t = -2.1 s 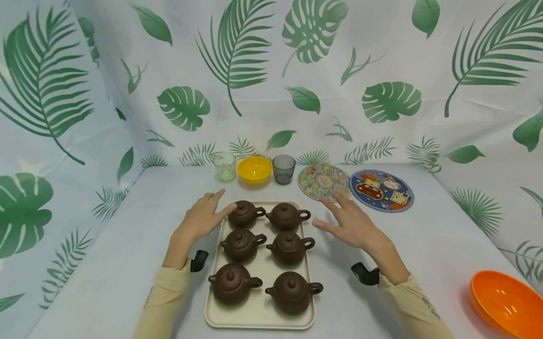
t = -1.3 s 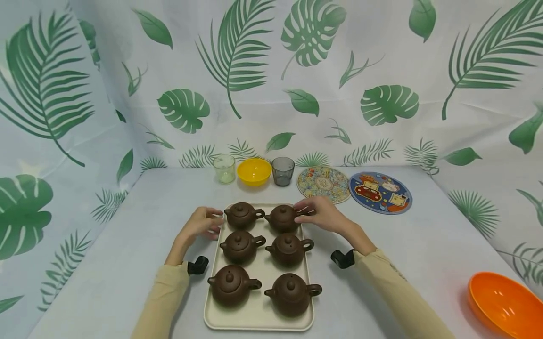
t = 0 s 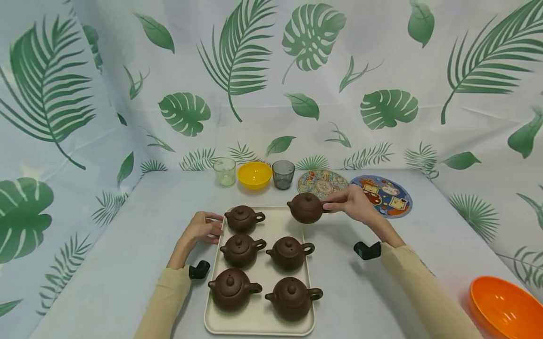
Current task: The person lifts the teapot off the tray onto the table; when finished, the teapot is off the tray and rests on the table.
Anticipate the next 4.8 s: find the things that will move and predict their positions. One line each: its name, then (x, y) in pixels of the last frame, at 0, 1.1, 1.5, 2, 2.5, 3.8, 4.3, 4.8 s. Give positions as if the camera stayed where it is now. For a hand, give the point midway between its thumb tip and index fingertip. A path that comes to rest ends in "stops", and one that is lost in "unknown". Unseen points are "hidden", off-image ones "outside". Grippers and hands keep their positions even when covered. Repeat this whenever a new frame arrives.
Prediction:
brown clay teapot: (306, 208) (378, 222) stops
brown clay teapot: (242, 218) (242, 218) (242, 218) (242, 218) (242, 218) (245, 220) (285, 205) (320, 217)
right hand: (332, 204) (404, 220) (404, 220) (374, 193) (303, 194) (267, 217) (308, 202) (343, 214)

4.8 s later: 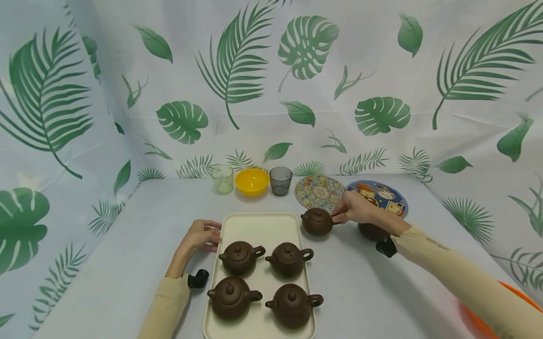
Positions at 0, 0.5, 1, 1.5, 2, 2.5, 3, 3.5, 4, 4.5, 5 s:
brown clay teapot: (287, 259) (287, 259) (287, 259) (287, 259) (287, 259) (287, 259) (315, 245) (364, 245) (381, 254) stops
right hand: (340, 218) (341, 221) (326, 210) (310, 248) (310, 256) (309, 256) (338, 240) (389, 242) (404, 250) (404, 250) (369, 226)

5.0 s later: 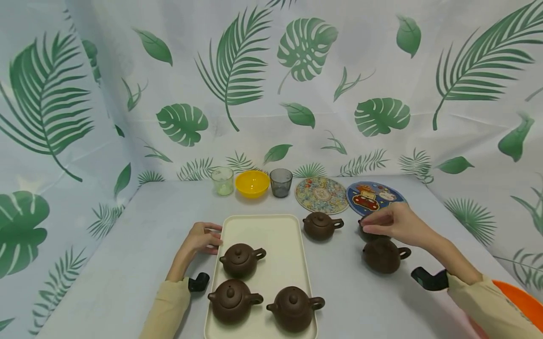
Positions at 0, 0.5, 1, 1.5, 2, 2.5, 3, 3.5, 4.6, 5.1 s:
brown clay teapot: (240, 261) (240, 261) (240, 261) (240, 260) (243, 257) (290, 248) (320, 252) (323, 254) stops
right hand: (370, 227) (301, 239) (270, 250) (264, 257) (269, 253) (314, 244) (343, 248) (345, 250) (327, 271) (319, 303)

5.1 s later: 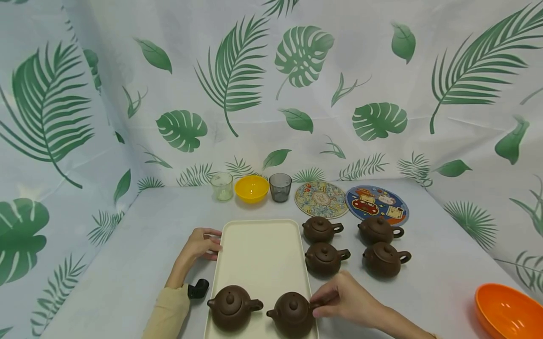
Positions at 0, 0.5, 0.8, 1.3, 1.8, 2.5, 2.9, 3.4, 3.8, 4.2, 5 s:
round brown clay teapot: (293, 314) (293, 314) (297, 314) (348, 297) (391, 298) stops
right hand: (319, 308) (319, 308) (323, 304) (376, 289) (421, 292) (423, 292) (399, 267) (308, 279) (270, 298) (259, 307) (257, 304)

